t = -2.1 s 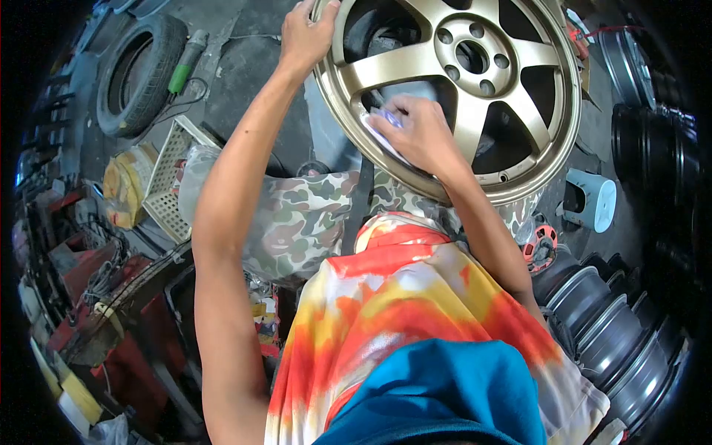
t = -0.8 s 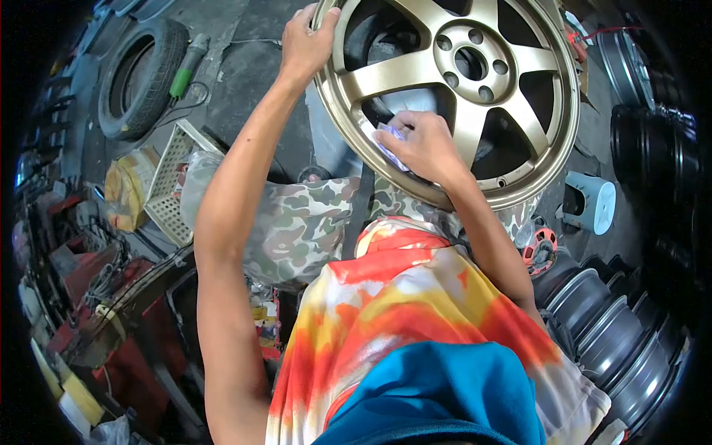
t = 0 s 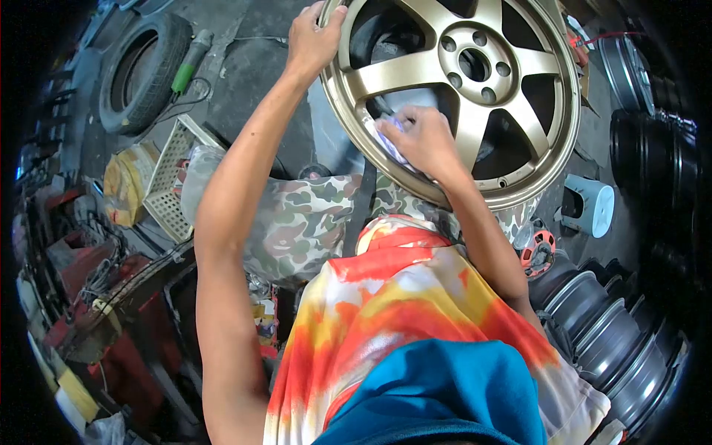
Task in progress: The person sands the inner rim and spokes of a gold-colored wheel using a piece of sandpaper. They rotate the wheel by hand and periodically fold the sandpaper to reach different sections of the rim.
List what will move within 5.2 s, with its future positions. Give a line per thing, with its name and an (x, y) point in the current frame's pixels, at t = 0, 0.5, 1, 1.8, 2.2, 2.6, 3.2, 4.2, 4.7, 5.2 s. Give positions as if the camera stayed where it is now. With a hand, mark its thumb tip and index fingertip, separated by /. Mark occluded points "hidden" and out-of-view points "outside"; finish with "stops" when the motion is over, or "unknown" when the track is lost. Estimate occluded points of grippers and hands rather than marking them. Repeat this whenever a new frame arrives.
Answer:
purple sandpaper piece: (390, 126) (384, 118) (390, 126) (391, 125) (386, 117) (393, 132) (444, 110) (445, 117) (450, 109) (440, 111)
left hand: (341, 6)/(331, 3) (339, 6)/(333, 3) (345, 6)/outside (339, 6)/(333, 2) (341, 7)/(336, 2) (339, 7)/(334, 4) (340, 6)/(333, 2) (427, 104)/(421, 100) (426, 94)/(422, 91) (427, 100)/(426, 101)
right hand: (379, 122)/(394, 123) (375, 120)/(387, 119) (378, 128)/(392, 125) (379, 125)/(394, 128) (377, 117)/(393, 120) (379, 129)/(394, 129) (432, 101)/(441, 103) (432, 118)/(439, 104) (454, 110)/(464, 107) (434, 111)/(442, 103)

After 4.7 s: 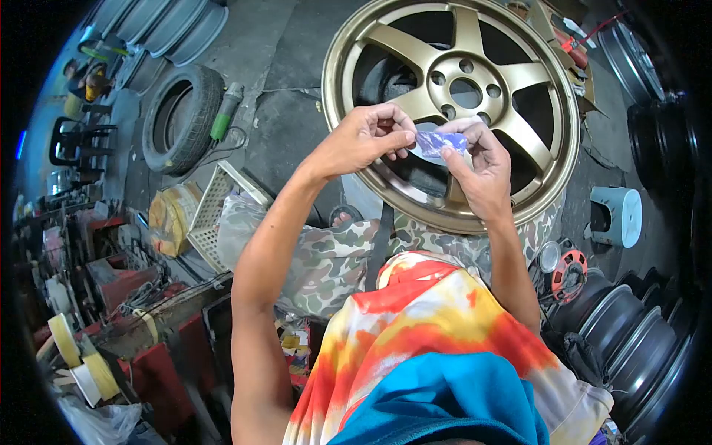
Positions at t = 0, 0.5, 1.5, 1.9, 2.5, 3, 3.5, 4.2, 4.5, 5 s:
purple sandpaper piece: (438, 145) (427, 149) (426, 138) (428, 135) (402, 174) (395, 171) (406, 176) (394, 166) (391, 164) (404, 174)
left hand: (415, 135)/(414, 132) (414, 141)/(416, 142) (410, 128)/(413, 117) (405, 117)/(411, 108) (323, 63)/(325, 61) (337, 62)/(323, 58) (339, 65)/(337, 70) stops
right hand: (440, 145)/(449, 141) (421, 150)/(429, 141) (427, 125)/(424, 110) (423, 123)/(422, 119) (387, 173)/(388, 165) (387, 170)/(387, 162) (391, 172)/(394, 165) (385, 172)/(387, 166) (384, 166)/(383, 161) (390, 168)/(393, 164)

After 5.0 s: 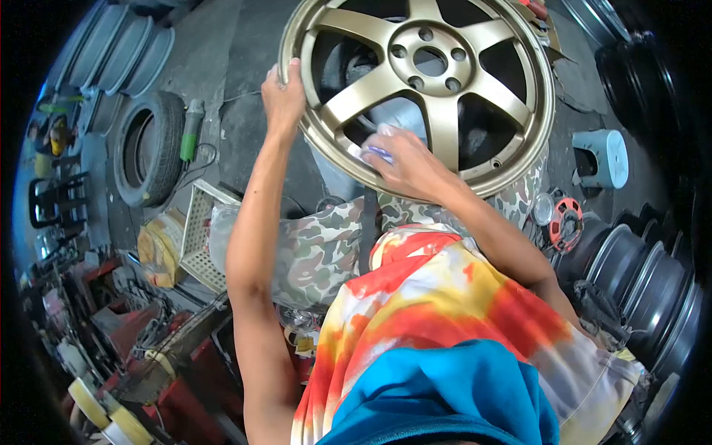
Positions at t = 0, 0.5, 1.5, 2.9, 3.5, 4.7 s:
purple sandpaper piece: (378, 152) (380, 153) (391, 130) (387, 145) (381, 148) (378, 146)
left hand: (294, 57)/(294, 62) (294, 58)/(293, 61) (295, 58)/(296, 66) (270, 57)/(278, 57) (289, 53)/(292, 62) (292, 54)/(298, 63)
right hand: (363, 149)/(366, 145) (365, 152)/(366, 146) (384, 121)/(386, 130) (368, 144)/(381, 140) (359, 145)/(376, 145) (356, 150)/(375, 148)

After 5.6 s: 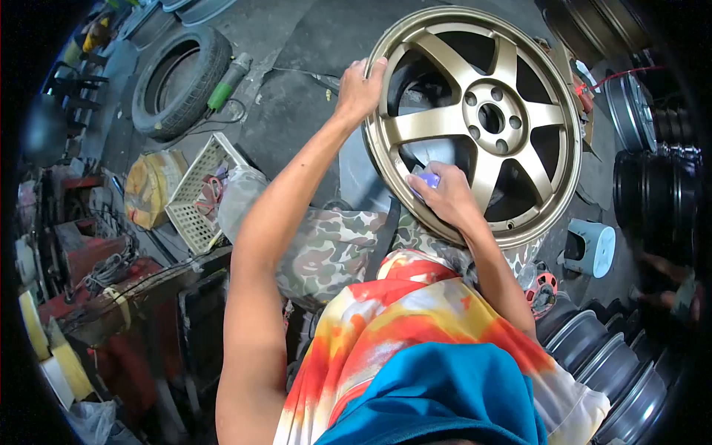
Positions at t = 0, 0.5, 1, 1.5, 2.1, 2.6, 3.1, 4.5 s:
purple sandpaper piece: (427, 180) (419, 169) (421, 171) (424, 177) (428, 177) (419, 167) (420, 170) (423, 175)

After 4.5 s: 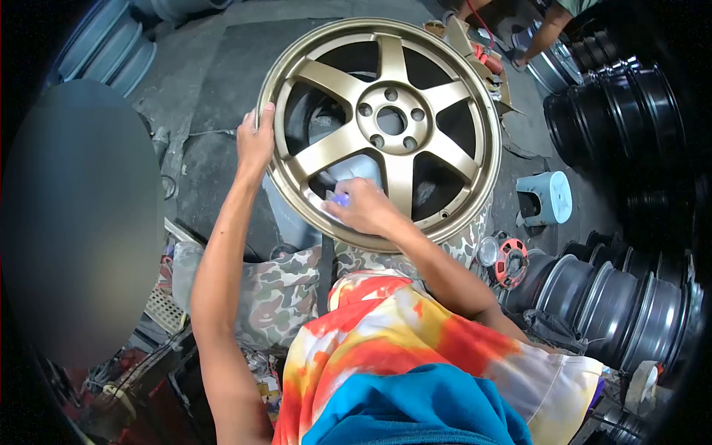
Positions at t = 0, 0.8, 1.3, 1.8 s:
purple sandpaper piece: (339, 199) (329, 191) (344, 201) (382, 185)
right hand: (322, 198)/(338, 195) (319, 195)/(332, 191) (328, 199)/(344, 194) (362, 183)/(374, 184)

